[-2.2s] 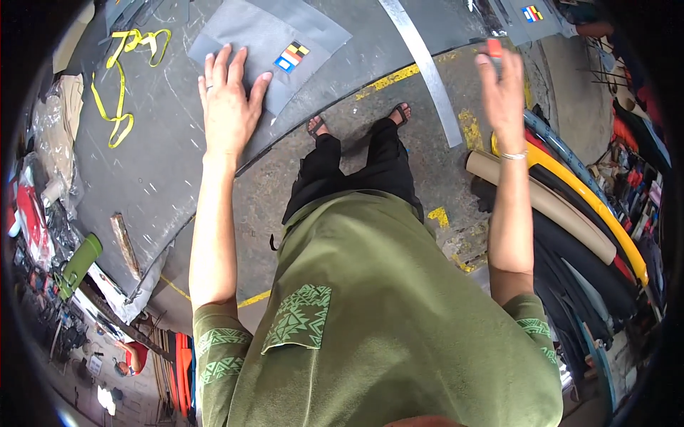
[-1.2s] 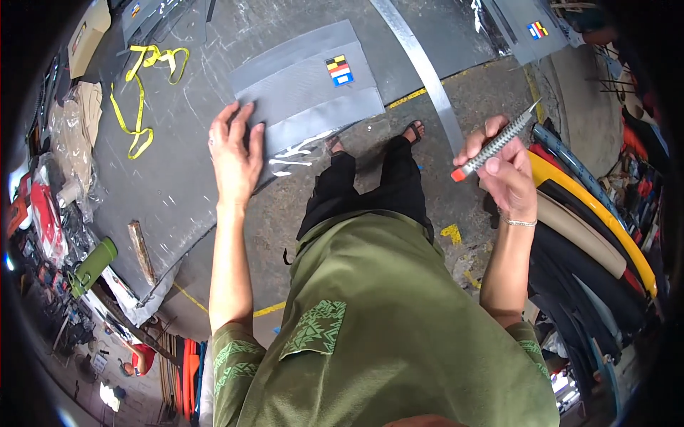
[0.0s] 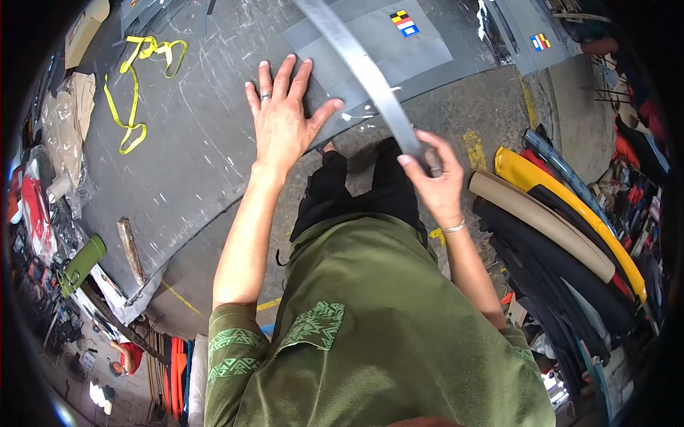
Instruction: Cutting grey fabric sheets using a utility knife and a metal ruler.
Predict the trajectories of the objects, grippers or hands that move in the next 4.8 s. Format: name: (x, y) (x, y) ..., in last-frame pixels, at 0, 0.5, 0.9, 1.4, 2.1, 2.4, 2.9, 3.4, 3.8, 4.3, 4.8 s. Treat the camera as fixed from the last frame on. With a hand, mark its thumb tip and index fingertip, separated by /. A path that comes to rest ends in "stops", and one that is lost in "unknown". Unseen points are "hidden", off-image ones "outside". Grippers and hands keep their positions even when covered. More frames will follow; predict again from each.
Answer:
utility knife with orange end cap: (433, 161) (377, 164) (373, 146) (371, 139) stops
long metal ruler: (355, 59) (323, 72) (323, 65) (330, 69) (333, 73) (335, 73) (335, 74) (328, 70) stops
left hand: (339, 103)/(306, 63) (317, 64)/(288, 25) (322, 64)/(289, 25) unknown
right hand: (407, 159)/(422, 135) (373, 166)/(384, 130) (367, 152)/(373, 114) (362, 148)/(370, 104) stops

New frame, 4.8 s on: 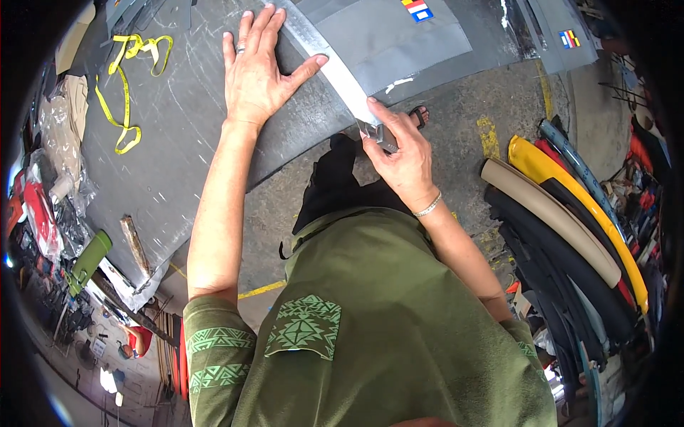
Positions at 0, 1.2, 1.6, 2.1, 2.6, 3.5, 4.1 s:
utility knife with orange end cap: (381, 136) (346, 45) (328, 30) (329, 31) (325, 28) outside outside
left hand: (326, 61)/(284, 12) (330, 57)/(304, 19) stops
right hand: (371, 140)/(375, 99) (367, 71)/(359, 28) (346, 53)/(333, 15) (350, 53)/(332, 17) (349, 48)/(339, 14) outside outside

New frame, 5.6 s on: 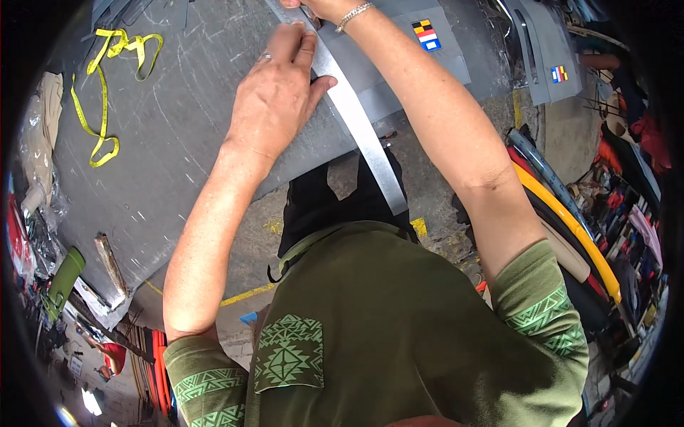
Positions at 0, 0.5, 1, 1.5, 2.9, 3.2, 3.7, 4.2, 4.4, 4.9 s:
grey fabric sheet with colourful flag patch: (372, 70) (372, 70) (372, 70) (372, 70) (270, 152) (253, 175) (235, 137) (255, 128) (251, 127) (285, 130)
utility knife with orange end cap: (310, 15) (312, 19) (305, 12) (386, 136) (462, 11) (462, 11) (462, 11) (453, 10) (453, 7) (443, 9)
long metal ruler: (335, 83) (335, 84) (334, 82) (325, 70) outside stops
narrow grey fabric strip: hidden hidden hidden hidden (217, 51) (232, 70) hidden hidden hidden hidden
left hand: (338, 76)/(315, 34) (336, 79)/(314, 37) (332, 74)/(312, 32) (328, 65)/(319, 30) (200, 86)/(171, 39) (214, 93)/(181, 40) (194, 90)/(167, 58) (273, 103)/(274, 67) (260, 84)/(280, 49) (269, 96)/(276, 62)
right hand: outside outside outside (371, 155)/(396, 125) (262, 64)/(244, 29) (261, 73)/(262, 59) unknown

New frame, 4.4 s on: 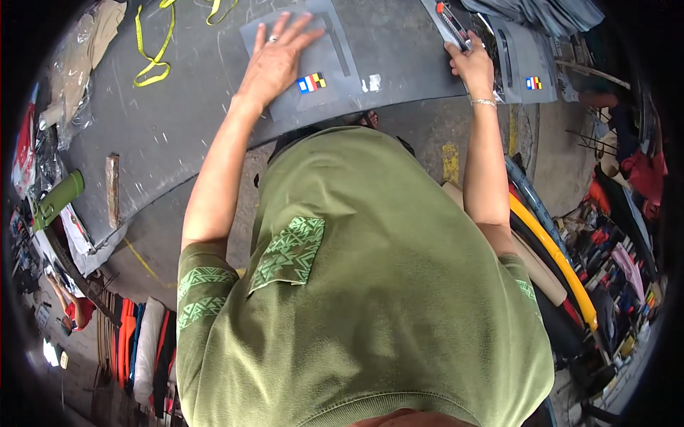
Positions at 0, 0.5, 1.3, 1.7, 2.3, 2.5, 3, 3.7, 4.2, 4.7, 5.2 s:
grey fabric sheet with colourful flag patch: (301, 62) (324, 60) (381, 60) stops
utility knife with orange end cap: (453, 26) (441, 23) (471, 53) (464, 50) (477, 88) (448, 112) (384, 118) (386, 113) stops
long metal ruler: (442, 26) (442, 26) (445, 39) (446, 39) (460, 56) (427, 56) (350, 66) (357, 79) stops
left hand: (299, 54)/(320, 32) (303, 65)/(315, 41) (300, 93)/(276, 59) (306, 95)/(287, 57) (324, 58)/(303, 27) (318, 55)/(300, 26) (314, 53)/(294, 26) (337, 70)/(313, 25) (342, 76)/(313, 25) unknown
right hand: (450, 45)/(470, 34) (451, 39)/(456, 23) (461, 57)/(466, 51) (450, 55)/(472, 49) (468, 86)/(467, 93) (439, 110)/(436, 112) (379, 119)/(382, 119) (373, 114)/(374, 112) stops

